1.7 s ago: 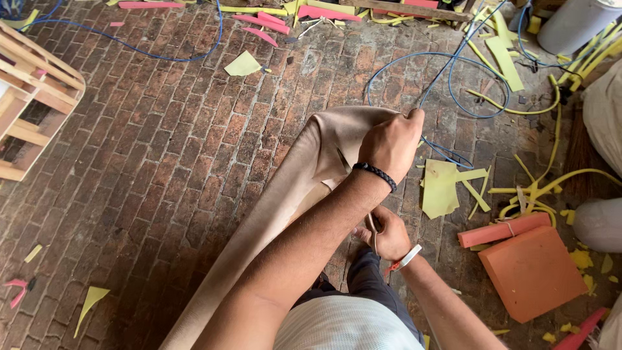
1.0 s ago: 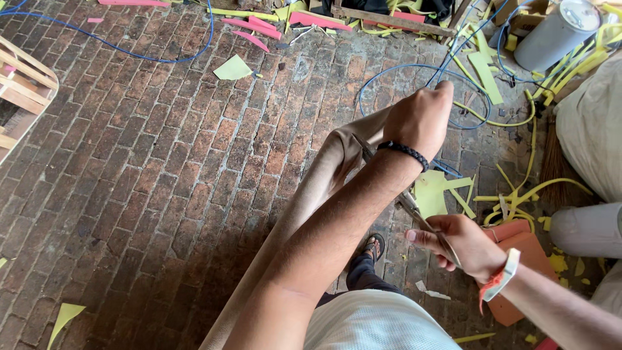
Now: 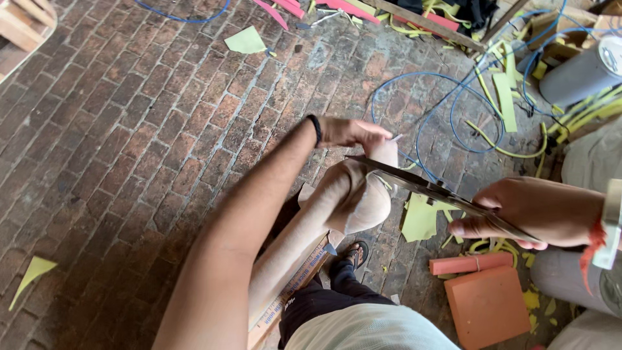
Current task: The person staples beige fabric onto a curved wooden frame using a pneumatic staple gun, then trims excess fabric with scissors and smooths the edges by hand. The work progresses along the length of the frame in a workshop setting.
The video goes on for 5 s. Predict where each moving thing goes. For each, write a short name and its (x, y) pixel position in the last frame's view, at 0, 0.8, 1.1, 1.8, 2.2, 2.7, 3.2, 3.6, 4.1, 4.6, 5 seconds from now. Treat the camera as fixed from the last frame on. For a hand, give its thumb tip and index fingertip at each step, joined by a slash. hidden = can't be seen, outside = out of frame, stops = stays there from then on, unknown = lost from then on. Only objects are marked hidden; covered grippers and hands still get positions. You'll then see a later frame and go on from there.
large metal scissors: (437, 192) (438, 218) (394, 179) (357, 170) (357, 168) (432, 202) (559, 155) (579, 95) outside outside outside
beige fabric offcut: (382, 153) (395, 166) (393, 152) (391, 132) (393, 108) (332, 163) hidden hidden hidden hidden hidden
beige upholstery fabric with grey backing: (326, 204) (351, 234) (352, 233) (350, 228) (336, 218) stops
left hand: (385, 139)/(398, 139) (417, 160)/(418, 156) (432, 147)/(431, 142) (428, 102)/(427, 100) (404, 59)/(404, 53) (378, 122)/(376, 109) (508, 132)/(506, 116) (560, 106)/(549, 101) (566, 6)/(556, 8) outside outside
right hand: (459, 231)/(499, 239) (463, 277)/(506, 271) (417, 221)/(466, 216) (373, 202)/(415, 193) (367, 194)/(400, 194) (418, 225)/(422, 241) (522, 182)/(524, 201) (539, 129)/(537, 145) (548, 30)/(537, 37) outside outside

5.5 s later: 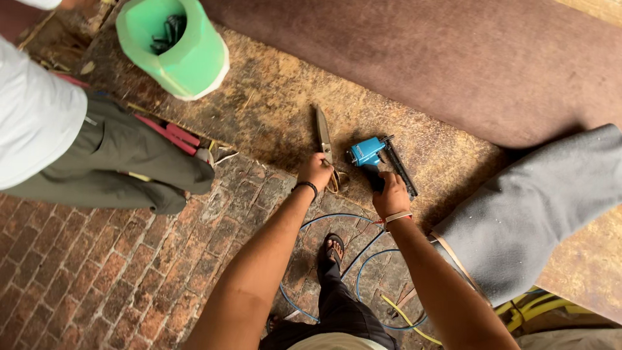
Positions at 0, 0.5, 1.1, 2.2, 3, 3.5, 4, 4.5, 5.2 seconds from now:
blue and black pneumatic staple gun: (379, 163) (378, 159) (378, 159) outside outside outside outside outside outside
left hand: (332, 168)/(326, 157) (254, 253)/(256, 245) (241, 282)/(243, 273) outside outside outside outside outside outside
right hand: (379, 192)/(382, 172) (295, 225)/(296, 214) (328, 216)/(339, 200) outside outside outside outside outside outside

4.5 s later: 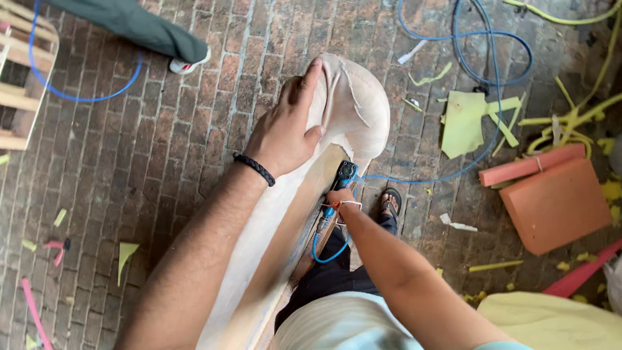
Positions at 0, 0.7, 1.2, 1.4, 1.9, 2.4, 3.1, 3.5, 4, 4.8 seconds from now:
blue and black pneumatic staple gun: (339, 187) (332, 236) stops
beige upholstery fabric with grey backing: (330, 117) (314, 113) (313, 115) (311, 116) (306, 120) (312, 128) (307, 133) (310, 130) (305, 130) (311, 121)
left hand: (318, 130)/(312, 60) (325, 74)/(335, 64) (322, 88)/(332, 73) (319, 89)/(330, 79) (318, 80)/(315, 82) (318, 76)/(318, 85) (284, 102)/(294, 91) (304, 86)/(297, 88) (299, 89)/(307, 88) (302, 77)/(310, 76)
right hand: (321, 189)/(332, 192) (328, 114)/(353, 107) (345, 106)/(363, 101) (335, 106)/(345, 106) (320, 118)/(336, 112) (323, 134)/(352, 126) (314, 150)/(325, 132) (330, 143)/(333, 130) (321, 150)/(317, 140) (332, 144)/(323, 120)

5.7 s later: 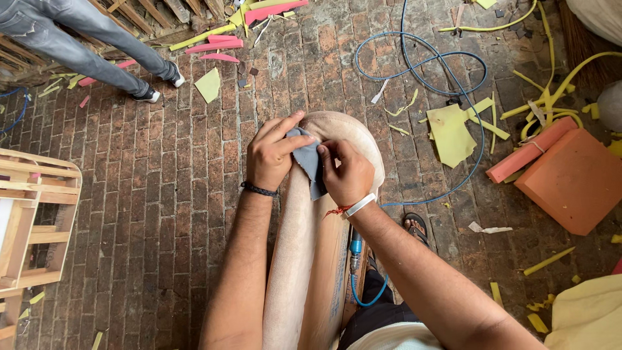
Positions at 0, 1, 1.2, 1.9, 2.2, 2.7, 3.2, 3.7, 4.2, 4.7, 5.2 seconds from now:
beige upholstery fabric with grey backing: (307, 165) (304, 160) (305, 158) (307, 162) (309, 168) (291, 164) stops
left hand: (294, 136)/(311, 136) (291, 132)/(294, 120) (291, 124)/(299, 123) (291, 130)/(304, 105) (308, 127)/(301, 100) (294, 150)/(264, 119) (292, 127)/(238, 113) outside outside outside outside
right hand: (320, 148)/(326, 149) (321, 154)/(327, 142) (302, 172)/(307, 145) (324, 160)/(314, 137) (330, 172)/(327, 149) (403, 149)/(396, 144) (464, 107)/(455, 107) (454, 3)/(446, 5) outside outside outside

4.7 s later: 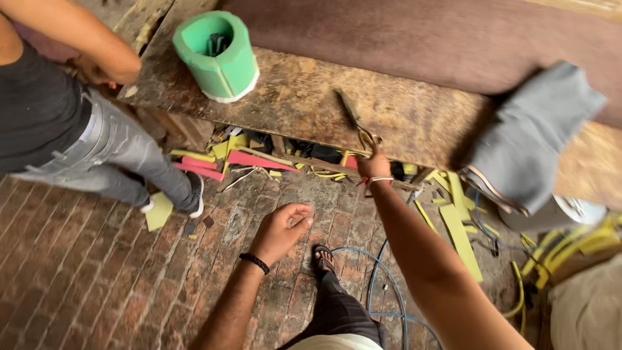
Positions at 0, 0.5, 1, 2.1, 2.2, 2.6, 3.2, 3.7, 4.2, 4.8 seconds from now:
large metal scissors: (358, 124) (358, 143) outside outside outside outside hidden hidden hidden hidden
left hand: (310, 221)/(309, 209) (291, 222)/(289, 213) (228, 313)/(234, 305) outside outside outside outside outside outside outside
right hand: (358, 154)/(372, 145) (351, 174)/(359, 170) outside outside outside outside unknown

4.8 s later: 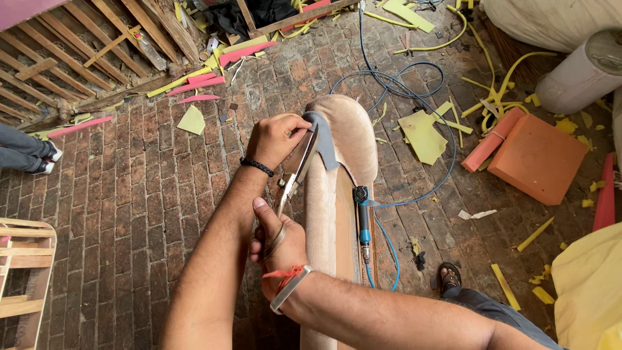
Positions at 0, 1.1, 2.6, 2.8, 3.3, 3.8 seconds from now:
large metal scissors: (290, 185) (296, 184) (355, 184) (372, 165) (352, 126) (329, 127)
beige upholstery fabric with grey backing: (324, 148) (326, 151) (323, 151) (321, 151) (307, 141) (300, 145)
left hand: (304, 128)/(306, 124) (304, 132)/(306, 129) (308, 128)/(307, 123) (310, 131)/(307, 125) (296, 127)/(292, 121) (283, 131)/(281, 126)
right hand: (260, 201)/(262, 222) (265, 201)/(267, 226) (364, 203)/(380, 225) (397, 168)/(411, 195) (380, 117)/(399, 133) (355, 129)/(368, 132)

